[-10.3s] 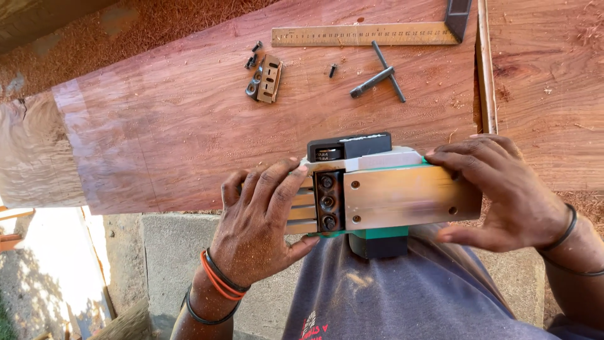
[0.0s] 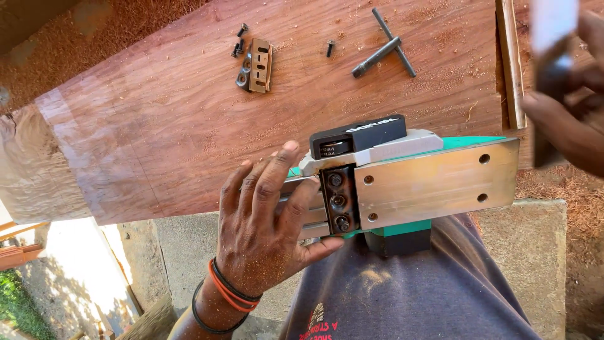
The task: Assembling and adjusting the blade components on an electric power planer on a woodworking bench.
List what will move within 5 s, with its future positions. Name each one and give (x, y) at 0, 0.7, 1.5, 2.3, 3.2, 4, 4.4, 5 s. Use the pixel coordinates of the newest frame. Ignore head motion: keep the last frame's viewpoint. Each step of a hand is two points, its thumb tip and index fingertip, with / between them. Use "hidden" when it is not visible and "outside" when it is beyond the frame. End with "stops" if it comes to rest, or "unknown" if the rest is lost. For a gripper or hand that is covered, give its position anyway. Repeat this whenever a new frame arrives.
teal and silver electric planer: (376, 187) (375, 190) (372, 186) (367, 182) (347, 192) (356, 192) stops
try square with black handle: (553, 61) (431, 22) stops
left hand: (346, 241)/(311, 183) (344, 240)/(310, 190) (341, 237)/(313, 197) (337, 233)/(307, 179) (324, 251)/(295, 187) (331, 252)/(301, 180) (333, 253)/(301, 181) (328, 249)/(310, 198)
right hand: (524, 87)/(539, 24) (418, 44)/(447, 20) (418, 51)/outside (422, 54)/(436, 13) (358, 196)/(331, 169) (352, 199)/(328, 174) (347, 197)/(331, 176) (346, 193)/(331, 174)

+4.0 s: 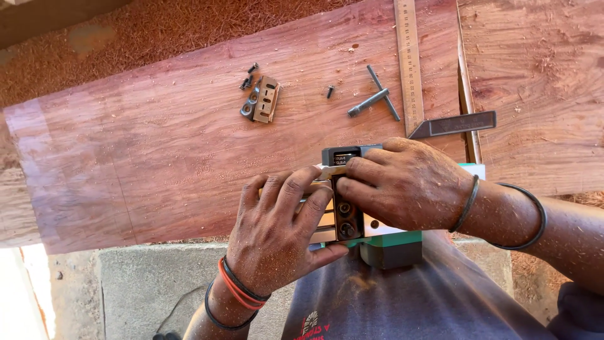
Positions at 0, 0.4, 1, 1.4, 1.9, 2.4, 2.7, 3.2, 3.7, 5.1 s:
left hand: (344, 256)/(326, 186) (346, 257)/(326, 187) (342, 253)/(332, 203) (339, 254)/(337, 225) (336, 254)/(337, 225) (337, 255)/(336, 227) (340, 254)/(340, 221) (340, 256)/(341, 219) (340, 252)/(337, 219) (345, 245)/(343, 200)
right hand: (364, 208)/(346, 185) (360, 206)/(348, 187) (359, 203)/(348, 185) (358, 205)/(346, 183) (355, 202)/(344, 182) (355, 205)/(343, 183) (359, 205)/(347, 184) (356, 202)/(360, 172) (354, 205)/(365, 175) (359, 230)/(355, 199)

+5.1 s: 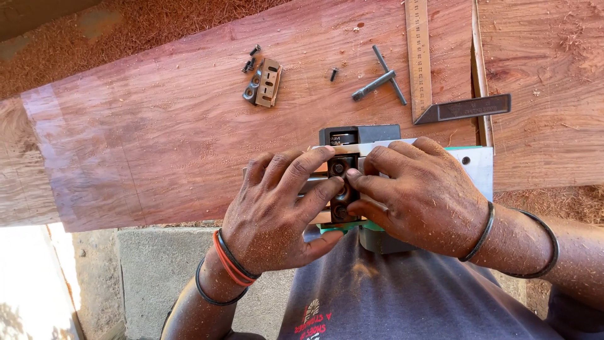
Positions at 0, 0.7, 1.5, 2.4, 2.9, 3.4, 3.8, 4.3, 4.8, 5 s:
left hand: (340, 229)/(338, 184) (339, 223)/(333, 171) (342, 221)/(339, 173) (343, 221)/(337, 167) (326, 226)/(330, 181) (338, 232)/(337, 192) (349, 223)/(345, 190) (337, 217)/(352, 190) (339, 213)/(352, 188) (341, 217)/(351, 196)
right hand: (355, 214)/(352, 183) (355, 216)/(354, 181) (357, 219)/(353, 186) (363, 220)/(355, 182) (365, 222)/(355, 182) (359, 233)/(349, 174) stops

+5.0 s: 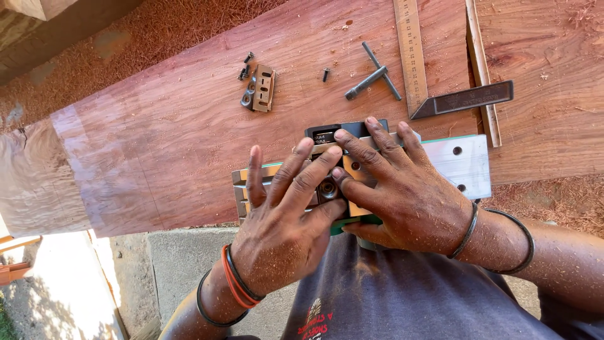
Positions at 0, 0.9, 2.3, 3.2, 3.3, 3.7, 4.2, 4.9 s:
left hand: (331, 220)/(340, 198) (336, 217)/(333, 195) (330, 215)/(328, 203) (301, 221)/(312, 194) (305, 223)/(315, 201) (304, 224)/(313, 198) (301, 225)/(307, 203) (322, 225)/(328, 205)
right hand: (353, 231)/(336, 173) (350, 231)/(336, 177) (350, 232)/(334, 175) (344, 224)/(335, 178) stops

